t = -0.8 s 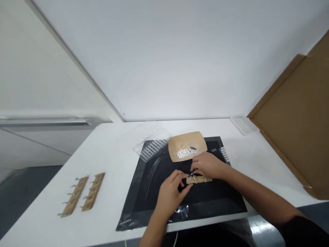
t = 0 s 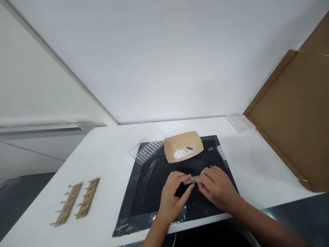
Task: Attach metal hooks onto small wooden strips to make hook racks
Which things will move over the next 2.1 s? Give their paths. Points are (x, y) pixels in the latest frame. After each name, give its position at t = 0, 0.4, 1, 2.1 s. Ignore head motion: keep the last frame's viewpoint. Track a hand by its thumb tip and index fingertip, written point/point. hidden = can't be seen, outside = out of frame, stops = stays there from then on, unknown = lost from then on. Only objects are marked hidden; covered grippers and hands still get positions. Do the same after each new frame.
left hand: (191, 185)/(192, 178) (190, 186)/(192, 181) (190, 189)/(188, 187) (187, 183)/(188, 176)
right hand: (200, 179)/(199, 184) (196, 188)/(191, 187) (190, 200)/(188, 187) (196, 187)/(194, 175)

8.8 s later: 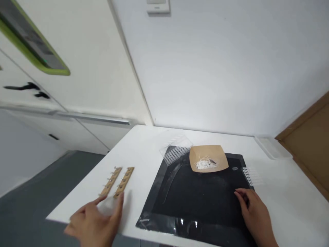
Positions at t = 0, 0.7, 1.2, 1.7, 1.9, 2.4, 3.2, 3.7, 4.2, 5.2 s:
wooden strip with metal hooks: (124, 182) (122, 183) (212, 192) (230, 194) stops
left hand: (119, 192)/(106, 197) (121, 192)/(116, 194) (198, 195)/(202, 187) (224, 196)/(226, 189) (222, 197)/(225, 190) (220, 198)/(220, 193) (217, 193)/(219, 193) (218, 193)/(219, 195) stops
right hand: (237, 193)/(236, 191) (237, 194)/(234, 190) (237, 192)/(236, 190) (244, 194)/(240, 189) (243, 192)/(240, 188) (241, 173)/(239, 170) (227, 172)/(225, 171) (227, 170)/(227, 171) (226, 197)/(224, 192) (256, 169)/(247, 165)

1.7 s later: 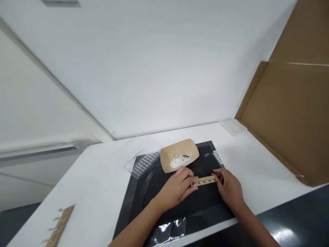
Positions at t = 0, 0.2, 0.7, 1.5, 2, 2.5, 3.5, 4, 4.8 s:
left hand: (196, 186)/(198, 178) (195, 187)/(197, 179) (194, 189)/(194, 184) (191, 186)/(193, 184) (191, 186)/(193, 186) (192, 187)/(193, 187) (192, 187)/(192, 189) (192, 187)/(195, 188) (192, 186)/(194, 186)
right hand: (217, 175)/(214, 172) (215, 174)/(213, 172) (211, 158)/(209, 156) (199, 162)/(198, 161) (198, 160)/(199, 160) (198, 186)/(196, 182) (223, 149)/(216, 149) (220, 152)/(219, 150) (214, 159)/(213, 157)

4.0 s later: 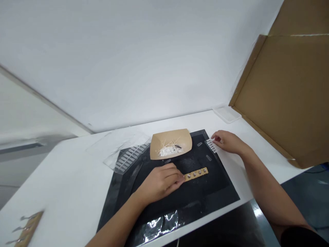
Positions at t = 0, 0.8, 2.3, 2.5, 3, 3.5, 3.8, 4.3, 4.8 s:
right hand: (214, 141)/(212, 140) (207, 149)/(206, 147) (204, 173)/(202, 171) (205, 175)/(203, 172) (204, 178)/(202, 171) (201, 176)/(200, 172) (201, 175)/(200, 173) (201, 175)/(202, 171) (200, 175)/(199, 172)

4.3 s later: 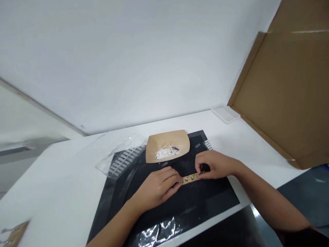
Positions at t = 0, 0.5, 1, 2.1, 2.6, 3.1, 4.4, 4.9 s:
small metal hook: hidden hidden hidden (183, 188) (183, 185) hidden (191, 167) (195, 165)
left hand: (180, 183)/(182, 183) (179, 181)/(181, 183) (179, 181)/(180, 183) (180, 187)/(185, 179) (180, 185)/(184, 184) (179, 184)/(182, 182) (175, 180)/(179, 180) (163, 172)/(165, 180)
right hand: (199, 179)/(200, 175) (198, 178)/(197, 176) (197, 178)/(194, 177) (182, 191)/(185, 174) (182, 199)/(184, 178) (179, 197)/(179, 181) (186, 176)/(189, 169) (192, 169)/(194, 166)

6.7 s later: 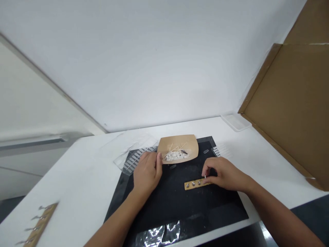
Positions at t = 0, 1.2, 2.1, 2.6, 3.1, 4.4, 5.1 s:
left hand: (160, 155)/(160, 164) (166, 157)/(166, 157) (166, 156)/(168, 156) (165, 155)/(164, 157) (166, 156)/(165, 158) (190, 187)/(195, 179) (192, 186)/(195, 186)

